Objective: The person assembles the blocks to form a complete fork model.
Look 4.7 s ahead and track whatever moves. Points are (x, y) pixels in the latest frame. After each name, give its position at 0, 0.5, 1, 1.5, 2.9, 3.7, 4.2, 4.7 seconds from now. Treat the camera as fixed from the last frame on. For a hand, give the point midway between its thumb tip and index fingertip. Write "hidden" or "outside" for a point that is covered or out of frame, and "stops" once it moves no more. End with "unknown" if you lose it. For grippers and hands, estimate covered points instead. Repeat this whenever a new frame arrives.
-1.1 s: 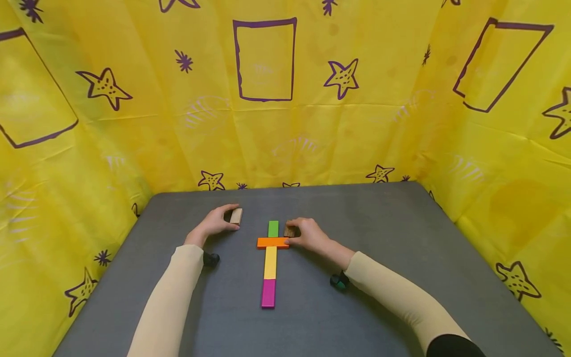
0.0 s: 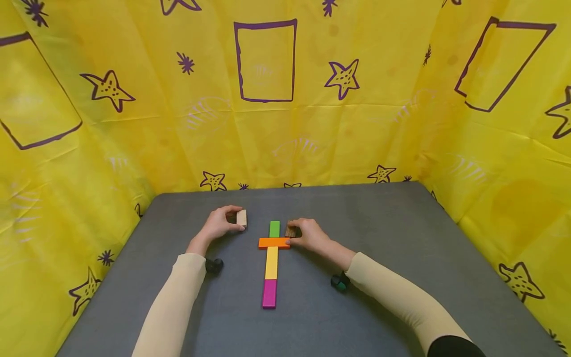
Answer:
light beige wooden block: (242, 218) (247, 220) (252, 223) (258, 225) (259, 229) (257, 230) (257, 231) hidden
left hand: (239, 219) (245, 223) (250, 225) (256, 227) (256, 231) stops

